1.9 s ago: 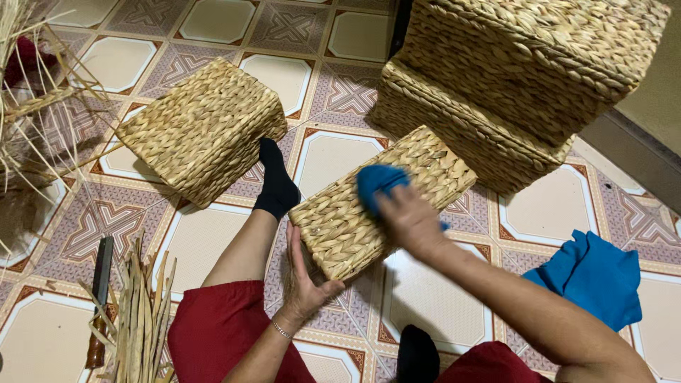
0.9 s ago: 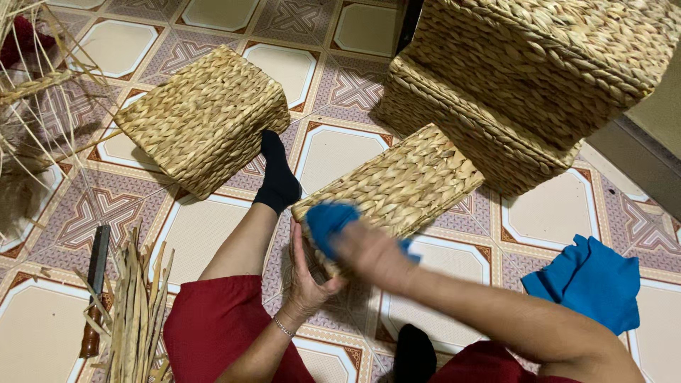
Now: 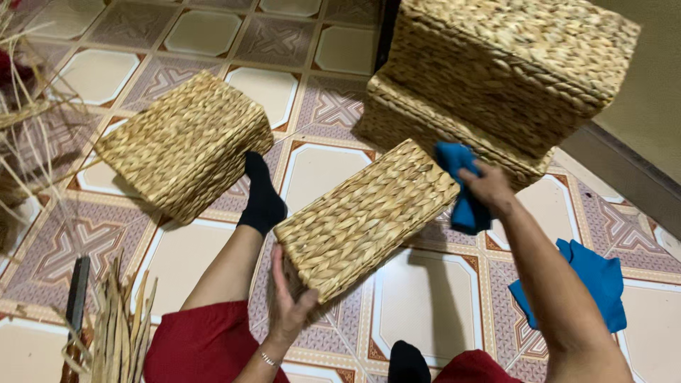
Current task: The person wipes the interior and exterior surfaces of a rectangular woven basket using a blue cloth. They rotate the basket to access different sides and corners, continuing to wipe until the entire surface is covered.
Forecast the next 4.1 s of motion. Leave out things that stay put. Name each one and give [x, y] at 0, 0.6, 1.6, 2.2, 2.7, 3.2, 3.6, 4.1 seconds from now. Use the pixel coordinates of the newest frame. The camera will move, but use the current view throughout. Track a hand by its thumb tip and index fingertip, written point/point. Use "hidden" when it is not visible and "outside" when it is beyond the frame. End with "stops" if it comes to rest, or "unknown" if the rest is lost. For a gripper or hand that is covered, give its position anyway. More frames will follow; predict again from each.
small rectangular woven basket: [365, 220] [350, 207] [333, 224] [322, 227] [313, 240] [316, 225] [314, 240] [321, 225]
bunched blue wiping cloth: [463, 183] [429, 136] [295, 273] [259, 283] [352, 132] [246, 286] [353, 135] [237, 298]
left hand: [318, 290]/[275, 248] [304, 277]/[301, 266] [256, 235]/[265, 247] [231, 229]/[250, 249] [239, 234]/[244, 257] [225, 242]/[245, 245] [234, 238]/[237, 259] [228, 236]/[251, 237]
right hand: [461, 171]/[463, 164] [442, 161]/[441, 138] [330, 288]/[303, 269] [290, 300]/[260, 287] [353, 151]/[343, 138] [279, 303]/[247, 288] [355, 150]/[351, 143] [273, 313]/[245, 296]

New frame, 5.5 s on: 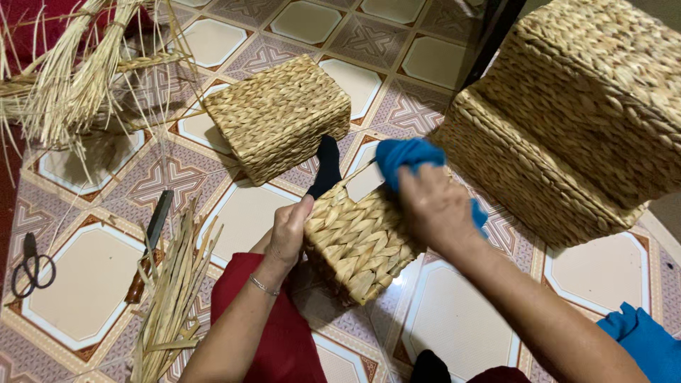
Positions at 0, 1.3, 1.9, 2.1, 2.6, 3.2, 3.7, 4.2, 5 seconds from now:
small rectangular woven basket: [367, 234] [374, 239] [374, 239] [371, 239] [371, 238] [374, 233] [380, 233] [388, 222] [383, 227]
bunched blue wiping cloth: [411, 163] [428, 186] [428, 186] [427, 186] [425, 186] [406, 197] [416, 194] [345, 265] [380, 215]
left hand: [308, 198]/[319, 218] [329, 241]/[333, 204] [334, 238]/[339, 200] [331, 231]/[338, 189] [326, 239]/[342, 192] [341, 217]/[347, 193] [342, 218]/[349, 192] [333, 201]/[344, 193] [333, 201]/[344, 195]
right hand: [416, 191]/[407, 177] [428, 212]/[433, 191] [424, 212]/[431, 190] [424, 212]/[431, 190] [422, 212]/[429, 190] [409, 234]/[401, 210] [432, 215]/[425, 200] [368, 288]/[355, 268] [395, 249]/[382, 233]

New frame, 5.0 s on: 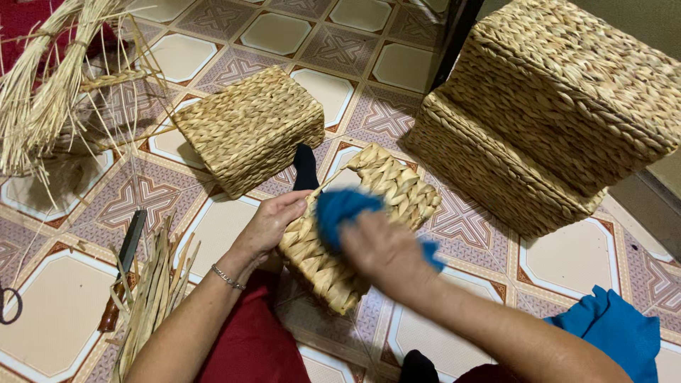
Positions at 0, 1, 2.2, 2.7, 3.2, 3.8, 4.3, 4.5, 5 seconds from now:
small rectangular woven basket: [356, 226] [351, 231] [365, 250] [357, 248] [367, 236] [363, 252] [367, 247] stops
bunched blue wiping cloth: [349, 215] [454, 230] [399, 237] [428, 197] [325, 293] [400, 202] [340, 247] [387, 198] [339, 261]
left hand: [304, 204]/[316, 197] [350, 160]/[348, 174] [286, 282]/[292, 269] [293, 255]/[305, 254] [298, 252]/[310, 266] [301, 255]/[315, 267] [301, 253]/[315, 266] [302, 253]/[315, 267] [291, 249]/[309, 260]
right hand: [366, 247]/[352, 232] [441, 200]/[441, 196] [402, 253]/[412, 242] [427, 211]/[432, 200] [350, 314]/[329, 300] [403, 229]/[397, 212] [361, 267]/[349, 252] [400, 214]/[396, 202] [361, 286]/[350, 272]

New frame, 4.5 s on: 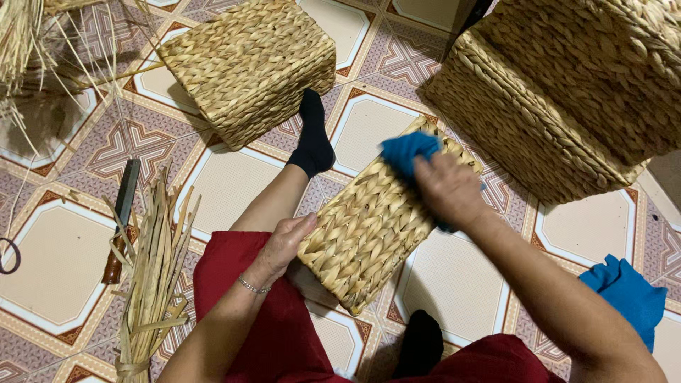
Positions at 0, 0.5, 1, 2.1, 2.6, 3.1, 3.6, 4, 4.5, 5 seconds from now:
bunched blue wiping cloth: [413, 157] [357, 228] [404, 174] [459, 153] [366, 248] [459, 155] [334, 270] [410, 156] [342, 250] [436, 160]
right hand: [427, 177]/[423, 163] [381, 256]/[369, 241] [423, 196]/[415, 179] [455, 175]/[460, 161] [388, 274]/[374, 254] [459, 175]/[462, 163] [356, 297]/[344, 278] [419, 179]/[415, 164] [364, 273]/[357, 256] [438, 179]/[446, 167]

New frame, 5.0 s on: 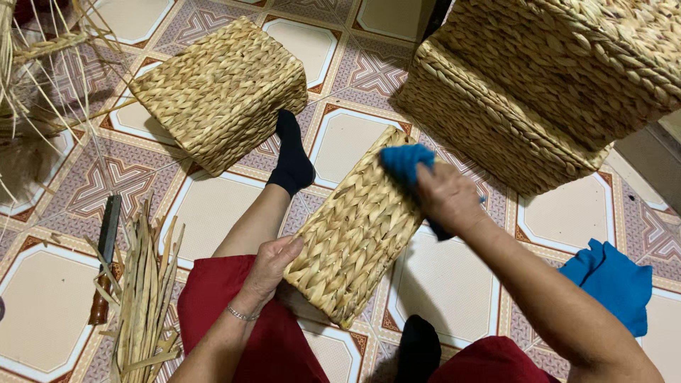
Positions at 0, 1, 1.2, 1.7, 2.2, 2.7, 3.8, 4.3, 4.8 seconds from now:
small rectangular woven basket: [356, 229] [394, 227] [392, 222] [395, 217] [401, 217] [391, 218] [396, 222] [397, 228] [375, 234]
bunched blue wiping cloth: [410, 167] [507, 230] [507, 237] [507, 255] [478, 251] [494, 249] [441, 265] [440, 279] [462, 256]
left hand: [299, 242]/[311, 246] [378, 278]/[373, 273] [382, 290]/[380, 279] [382, 300]/[377, 288] [385, 307]/[380, 284] [408, 273]/[407, 279] [403, 287]/[407, 285] [395, 299]/[408, 286] [342, 286]/[360, 289]
right hand: [413, 185]/[420, 174] [509, 200]/[504, 200] [513, 208]/[506, 210] [495, 250]/[509, 249] [472, 269]/[479, 251] [478, 259]/[491, 245] [448, 292]/[449, 270] [446, 305]/[448, 279] [462, 281]/[465, 258]

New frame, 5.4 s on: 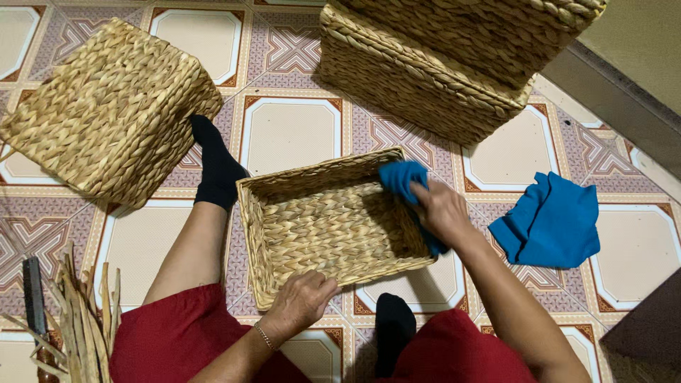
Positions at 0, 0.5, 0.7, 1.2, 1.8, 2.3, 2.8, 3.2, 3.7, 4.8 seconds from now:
small rectangular woven basket: [335, 227] [337, 228] [339, 230] [346, 227] [349, 227] [343, 223] stops
bunched blue wiping cloth: [406, 184] [410, 185] [406, 168] [417, 195] [329, 164] [353, 151] [373, 144] [335, 155] [363, 147] [420, 170]
left hand: [337, 291]/[327, 291] [340, 292]/[329, 295] [340, 292]/[330, 294] [322, 269]/[317, 268] [270, 266]/[266, 246] [269, 273]/[268, 262] [294, 295]/[296, 291] [301, 296]/[303, 286] [303, 291]/[304, 288] [275, 239]/[256, 222]
right hand: [421, 202]/[412, 184] [420, 196]/[413, 185] [414, 182]/[409, 168] [422, 205]/[422, 189] [331, 179]/[337, 162] [360, 167]/[366, 154] [377, 164]/[377, 149] [346, 168]/[347, 157] [359, 173]/[365, 155] [416, 188]/[427, 177]

